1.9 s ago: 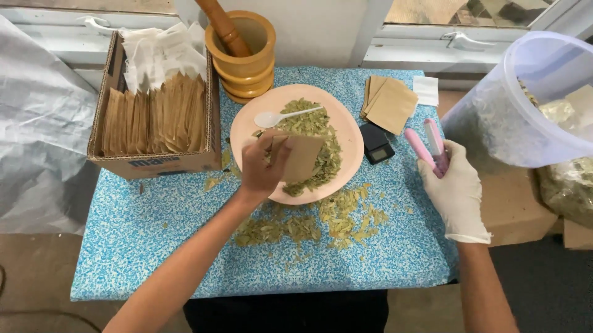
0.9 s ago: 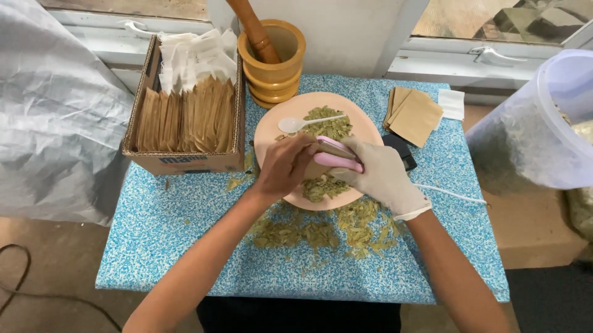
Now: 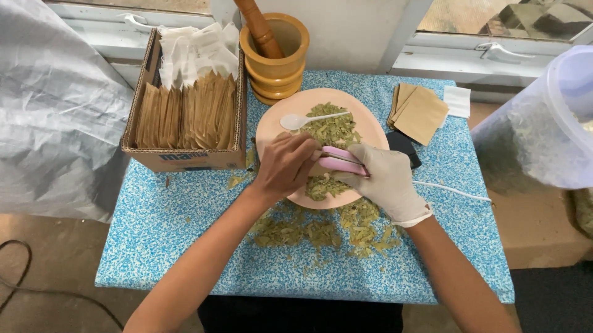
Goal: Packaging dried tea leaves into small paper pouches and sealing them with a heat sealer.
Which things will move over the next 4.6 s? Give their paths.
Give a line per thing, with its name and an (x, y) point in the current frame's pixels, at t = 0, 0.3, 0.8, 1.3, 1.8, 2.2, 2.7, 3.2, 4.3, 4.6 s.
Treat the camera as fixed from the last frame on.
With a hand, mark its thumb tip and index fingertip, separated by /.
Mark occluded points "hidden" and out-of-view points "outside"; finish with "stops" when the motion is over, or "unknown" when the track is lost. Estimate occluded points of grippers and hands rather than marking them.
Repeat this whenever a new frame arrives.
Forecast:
brown paper pouch: (315, 166) (315, 167) (314, 163) (313, 162) (311, 162) (312, 163) (311, 159) (317, 153) (325, 148) (325, 148)
pink handheld heat sealer: (345, 162) (343, 163) (345, 162) (343, 162) (340, 161) (339, 161) (337, 159) (345, 152) (356, 146) (356, 145)
left hand: (321, 152)/(314, 155) (320, 154)/(315, 154) (335, 177)/(328, 141) (339, 166)/(334, 149) (339, 165)/(335, 149) (339, 167)/(334, 151) (337, 167)/(333, 150) (336, 164)/(327, 136) (328, 144)/(304, 158) (328, 147)/(309, 156)
right hand: (331, 178)/(348, 152) (333, 177)/(350, 159) (333, 174)/(350, 153) (334, 169)/(355, 169) (331, 172)/(335, 157) (334, 167)/(344, 162) (332, 166)/(341, 158) (340, 162)/(344, 150) (346, 149)/(354, 135) (348, 148)/(355, 134)

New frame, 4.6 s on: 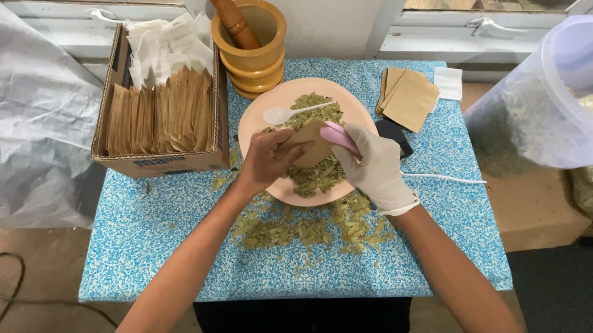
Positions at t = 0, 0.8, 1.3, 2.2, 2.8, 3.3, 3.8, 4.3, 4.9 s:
left hand: (311, 143)/(292, 154) (309, 144)/(297, 151) (310, 146)/(301, 149) (309, 146)/(302, 147) (309, 144)/(296, 150) (307, 136)/(291, 150) (308, 137)/(297, 144) (309, 133)/(296, 146) (307, 136)/(293, 150)

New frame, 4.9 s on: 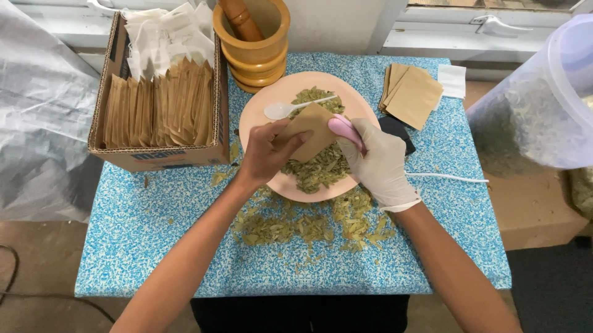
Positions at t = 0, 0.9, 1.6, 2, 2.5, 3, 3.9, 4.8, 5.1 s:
left hand: (311, 131)/(296, 146) (310, 135)/(304, 138) (312, 135)/(301, 144) (313, 132)/(295, 147) (314, 131)/(295, 147) (313, 134)/(304, 141) stops

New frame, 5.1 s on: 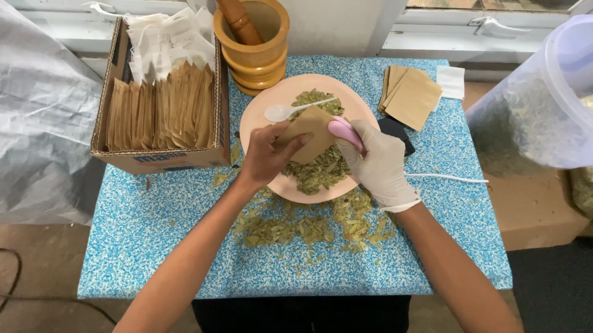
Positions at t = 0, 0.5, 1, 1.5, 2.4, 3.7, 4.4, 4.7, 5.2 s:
brown paper pouch: (309, 134) (309, 135) (309, 135) (311, 137) (316, 156) stops
left hand: (310, 138)/(304, 140) (310, 136)/(304, 141) (310, 138)/(304, 141) (313, 137)/(300, 146) (318, 156)/(318, 146) (318, 156)/(319, 151) stops
right hand: (338, 134)/(345, 126) (338, 135)/(345, 127) (336, 136)/(345, 125) (333, 139)/(343, 126) (325, 142)/(334, 130) (330, 140)/(338, 128) stops

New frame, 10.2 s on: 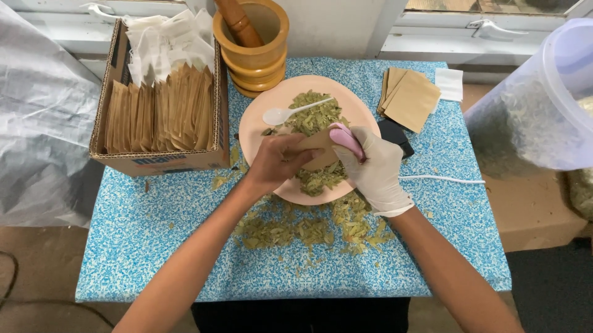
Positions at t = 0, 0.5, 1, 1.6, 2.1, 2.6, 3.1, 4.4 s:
left hand: (319, 148)/(315, 149) (318, 150)/(314, 151) (315, 142)/(312, 142) (315, 144)/(313, 141) (313, 142)/(310, 144) (314, 145)/(302, 153) (314, 145)/(305, 152) (310, 139)/(297, 157)

